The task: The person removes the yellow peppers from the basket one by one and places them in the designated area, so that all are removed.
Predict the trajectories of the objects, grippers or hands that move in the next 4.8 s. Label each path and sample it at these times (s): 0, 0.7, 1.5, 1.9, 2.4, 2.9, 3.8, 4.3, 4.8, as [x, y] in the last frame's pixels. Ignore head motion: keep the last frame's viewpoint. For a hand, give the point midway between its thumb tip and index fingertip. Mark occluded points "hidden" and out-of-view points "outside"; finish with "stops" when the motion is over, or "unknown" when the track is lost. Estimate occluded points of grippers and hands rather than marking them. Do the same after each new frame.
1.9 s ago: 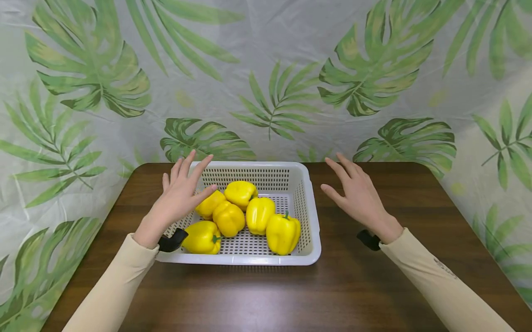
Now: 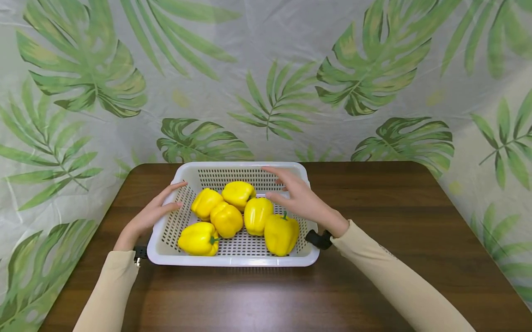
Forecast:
yellow bell pepper: [258, 217] [258, 217] [258, 217] [256, 216] [255, 217] [255, 212] [259, 203] [263, 200] [269, 196]
right hand: [268, 181] [259, 188] [257, 199] [257, 205] [256, 208] [258, 204] [263, 194] [267, 191] [272, 185]

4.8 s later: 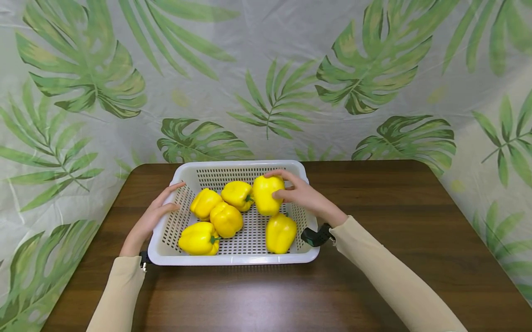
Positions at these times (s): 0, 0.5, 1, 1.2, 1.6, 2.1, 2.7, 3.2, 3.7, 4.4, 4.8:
yellow bell pepper: [269, 196] [277, 190] [289, 184] [295, 182] [308, 178] [321, 177] [329, 182] [331, 189] [329, 192] stops
right hand: [272, 184] [282, 178] [295, 172] [301, 170] [315, 167] [328, 166] [337, 171] [336, 179] [334, 182] [334, 180] [340, 178]

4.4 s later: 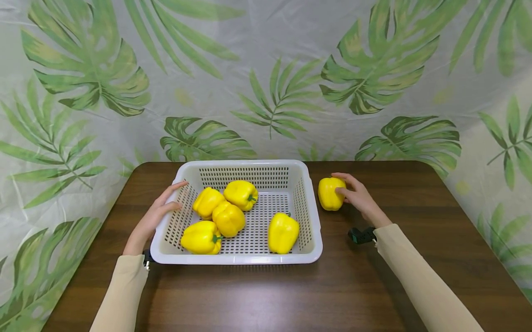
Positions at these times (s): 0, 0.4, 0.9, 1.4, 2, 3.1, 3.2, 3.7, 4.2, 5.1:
right hand: [337, 181] [343, 179] [346, 174] [333, 173] [312, 179] [283, 204] [282, 207] [274, 210] [275, 221] [272, 226]

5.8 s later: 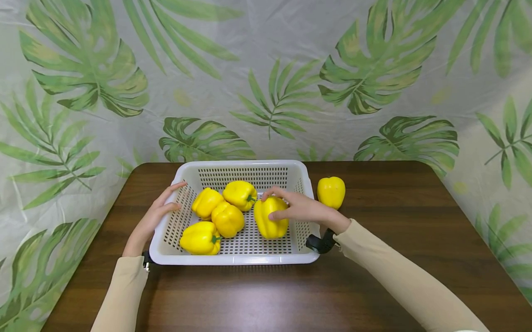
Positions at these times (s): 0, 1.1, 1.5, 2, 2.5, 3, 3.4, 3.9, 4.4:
yellow bell pepper: [271, 218] [283, 200] [290, 195] [301, 190] [313, 188] [323, 186] [332, 186] [346, 185] [358, 186]
right hand: [269, 208] [285, 189] [295, 184] [307, 179] [319, 175] [330, 174] [339, 174] [353, 173] [365, 174]

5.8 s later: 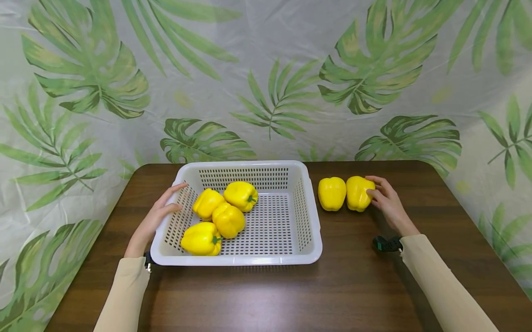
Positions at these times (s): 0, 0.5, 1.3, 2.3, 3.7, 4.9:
right hand: [369, 182] [369, 182] [378, 175] [333, 169] [264, 183] [233, 206]

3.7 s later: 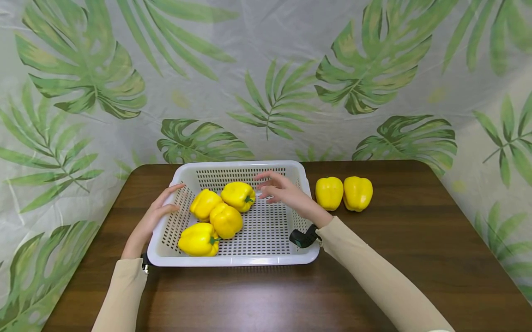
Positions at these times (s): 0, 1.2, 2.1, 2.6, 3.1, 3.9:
right hand: [261, 183] [230, 206] [233, 214] [232, 217] stops

